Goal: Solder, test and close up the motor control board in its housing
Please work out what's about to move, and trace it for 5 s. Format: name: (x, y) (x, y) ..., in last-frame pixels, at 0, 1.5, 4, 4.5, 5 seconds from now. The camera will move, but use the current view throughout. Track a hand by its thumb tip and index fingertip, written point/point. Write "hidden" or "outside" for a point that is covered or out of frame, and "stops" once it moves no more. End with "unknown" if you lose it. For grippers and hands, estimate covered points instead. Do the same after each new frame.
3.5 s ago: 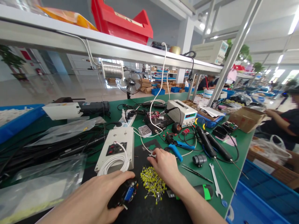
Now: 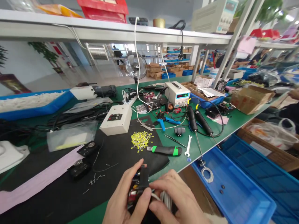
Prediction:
black motor housing with control board: (139, 185) (142, 204) outside outside outside
coiled white cable: (164, 200) outside outside outside outside
gray plastic valve body: (179, 131) (179, 133) hidden hidden (171, 211)
left hand: (144, 181)/(138, 163) (122, 192)/(142, 180) outside/(122, 221) outside/(126, 218) outside/(137, 205)
right hand: (154, 204)/(152, 188) (175, 134)/(178, 129) unknown

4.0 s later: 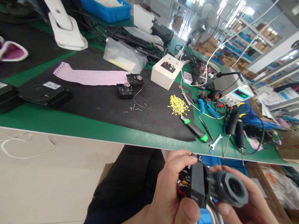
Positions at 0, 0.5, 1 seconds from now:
black motor housing with control board: (193, 182) (191, 176) (194, 170)
coiled white cable: (214, 215) (208, 216) (204, 217)
left hand: (189, 208)/(197, 159) (186, 204)/(192, 159) (182, 176)/(194, 155)

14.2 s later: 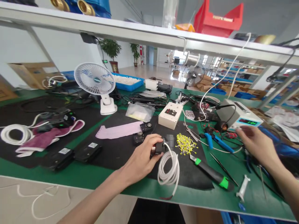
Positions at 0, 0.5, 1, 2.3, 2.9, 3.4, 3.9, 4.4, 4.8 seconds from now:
black motor housing with control board: (158, 149) (163, 129) hidden (164, 132) stops
coiled white cable: (169, 168) (162, 140) (161, 120) (166, 116) (168, 118) (169, 121) stops
gray plastic valve body: (170, 141) (170, 126) hidden hidden hidden hidden hidden hidden hidden
left hand: (158, 151)/(162, 141) (161, 133)/(167, 124) unknown

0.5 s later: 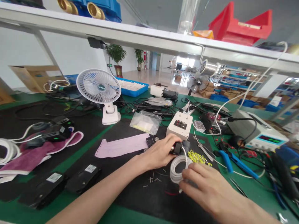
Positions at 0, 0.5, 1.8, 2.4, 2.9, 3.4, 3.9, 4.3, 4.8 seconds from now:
coiled white cable: (180, 169) (178, 141) (181, 133) (182, 135) stops
right hand: (187, 189)/(184, 191) (188, 121)/(188, 122) (183, 117)/(182, 117) (183, 118)/(182, 117) (182, 120)/(181, 120) stops

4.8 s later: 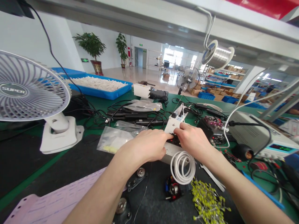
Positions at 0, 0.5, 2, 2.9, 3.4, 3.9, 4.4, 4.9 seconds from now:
black motor housing with control board: (173, 189) (173, 189) (173, 189) (178, 178) (179, 161) (179, 145) (176, 149) (176, 150)
coiled white cable: (183, 167) (182, 168) (183, 168) (191, 167) (194, 160) (197, 151) (194, 154) (194, 155)
left hand: (163, 148)/(173, 140) (162, 147)/(172, 140) (160, 149)/(158, 146) (181, 193)/(180, 171) unknown
right hand: (181, 134)/(178, 136) (177, 132)/(176, 135) (173, 124)/(176, 125) stops

